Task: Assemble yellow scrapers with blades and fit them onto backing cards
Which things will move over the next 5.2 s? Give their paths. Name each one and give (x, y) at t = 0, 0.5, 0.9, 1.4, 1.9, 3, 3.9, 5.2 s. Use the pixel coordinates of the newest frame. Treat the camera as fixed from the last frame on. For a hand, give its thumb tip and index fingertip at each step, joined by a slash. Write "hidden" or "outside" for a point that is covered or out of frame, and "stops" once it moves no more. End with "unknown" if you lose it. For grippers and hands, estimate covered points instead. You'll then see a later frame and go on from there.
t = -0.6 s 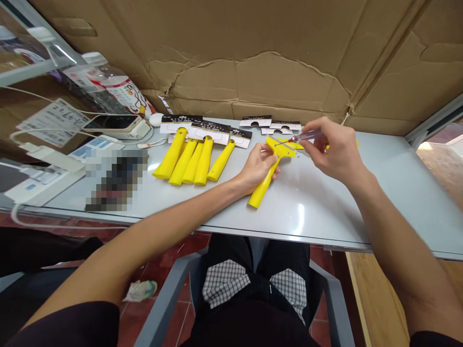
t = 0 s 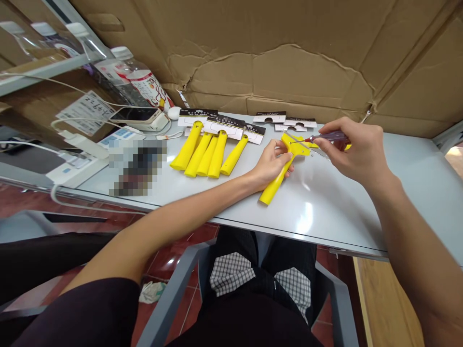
yellow scraper: (279, 174) (279, 175) (280, 175) (278, 175) (278, 176) (274, 166) (289, 159) (291, 159)
small purple-handled screwdriver: (318, 139) (317, 139) (316, 138) (317, 138) (319, 139) (327, 146) hidden hidden
left hand: (294, 153)/(285, 148) (295, 153)/(286, 148) (294, 153)/(285, 148) (294, 153)/(285, 148) (293, 154)/(284, 148) (289, 145)/(284, 138) (289, 134)/(284, 132) (298, 148)/(283, 132)
right hand: (316, 140)/(319, 136) (316, 140)/(317, 143) (322, 141)/(317, 145) (318, 144)/(321, 139) (317, 142)/(320, 140) (326, 152)/(316, 150) (290, 155)/(292, 163) (282, 164)/(288, 160)

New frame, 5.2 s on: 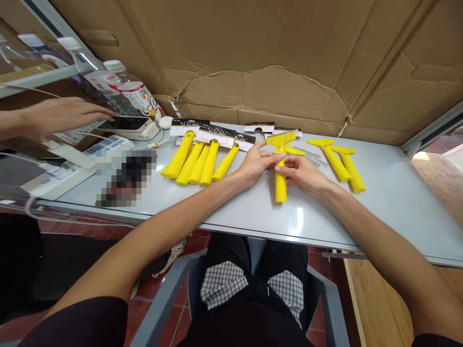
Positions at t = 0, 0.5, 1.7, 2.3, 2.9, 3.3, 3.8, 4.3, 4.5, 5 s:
yellow scraper: (280, 166) (276, 160) (254, 131) (245, 126) (257, 136) (265, 143) (268, 149) (270, 148) (271, 148) (294, 178)
black and white backing card: (288, 131) (288, 131) (294, 154) (283, 175) (279, 173) (279, 173) (280, 174) (287, 166) (287, 165) (290, 155)
left hand: (285, 156)/(272, 141) (276, 150)/(276, 148) (252, 124)/(252, 122) (240, 115)/(238, 116) (256, 128)/(254, 127) (266, 138)/(251, 116) (262, 135)/(256, 125) (264, 136)/(256, 130) (266, 136)/(259, 129) (286, 156)/(283, 153)
right hand: (271, 170)/(277, 167) (290, 142)/(295, 151) (305, 162)/(315, 166) (297, 177)/(308, 183) (293, 172)/(303, 183) (290, 169)/(294, 176) (290, 165)/(292, 171) (296, 161)/(296, 165) (295, 163)/(297, 168) (304, 152)/(304, 158)

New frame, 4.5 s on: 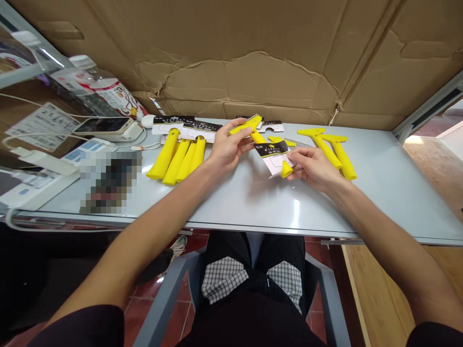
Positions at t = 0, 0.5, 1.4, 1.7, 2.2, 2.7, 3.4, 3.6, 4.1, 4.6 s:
yellow scraper: (260, 141) (284, 170) (270, 189) (272, 185) (272, 185) (272, 185) (237, 151) (197, 134) (196, 147) (203, 150)
black and white backing card: (275, 157) (277, 146) (271, 159) (274, 158) (267, 157) (267, 157) (241, 133) (198, 115) (199, 129) (203, 132)
left hand: (253, 128)/(246, 121) (273, 148)/(272, 145) (260, 154)/(271, 156) (264, 162)/(271, 161) (254, 193)/(255, 178) (263, 183)/(255, 169) (241, 160)/(248, 143) (204, 142)/(209, 126) (200, 146)/(200, 136) (206, 148)/(206, 140)
right hand: (284, 155)/(287, 159) (292, 143)/(294, 149) (281, 182)/(277, 166) (283, 181)/(277, 180) (286, 193)/(284, 178) (287, 195)/(283, 180) (286, 196)/(282, 182) (286, 196)/(281, 182) (286, 196)/(283, 182) (287, 197)/(281, 186)

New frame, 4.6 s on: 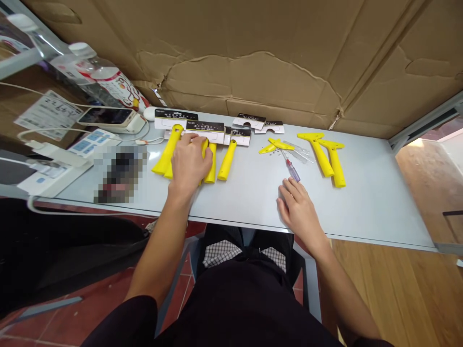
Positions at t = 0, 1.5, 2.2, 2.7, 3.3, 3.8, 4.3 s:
yellow scraper: (205, 149) (200, 157) stops
small purple-handled screwdriver: (292, 169) (279, 164) (309, 159) (302, 146) stops
yellow scraper: (320, 154) (272, 181) (273, 183) (273, 184) (271, 186) stops
metal scraper blade: hidden hidden hidden (296, 149) (298, 148) (296, 146) (278, 155)
left hand: (208, 148)/(208, 139) (263, 158)/(262, 156) (264, 159)/(264, 157) (264, 159)/(264, 157) (265, 160)/(265, 158) stops
right hand: (281, 200)/(276, 189) (287, 167)/(290, 162) (323, 164)/(327, 165) (309, 150)/(306, 148) (315, 154)/(308, 154) (309, 152)/(306, 153) (289, 159)/(288, 162)

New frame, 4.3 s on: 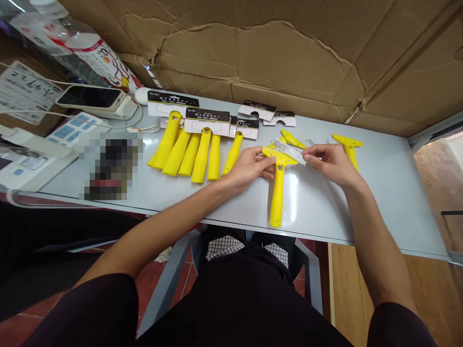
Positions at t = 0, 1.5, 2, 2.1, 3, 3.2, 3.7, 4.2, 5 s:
metal scraper blade: (290, 151) (280, 156) stops
right hand: (303, 158)/(301, 160) (296, 162)/(293, 163) (293, 163)/(291, 164) (290, 164)/(290, 164) (289, 164)/(292, 160) stops

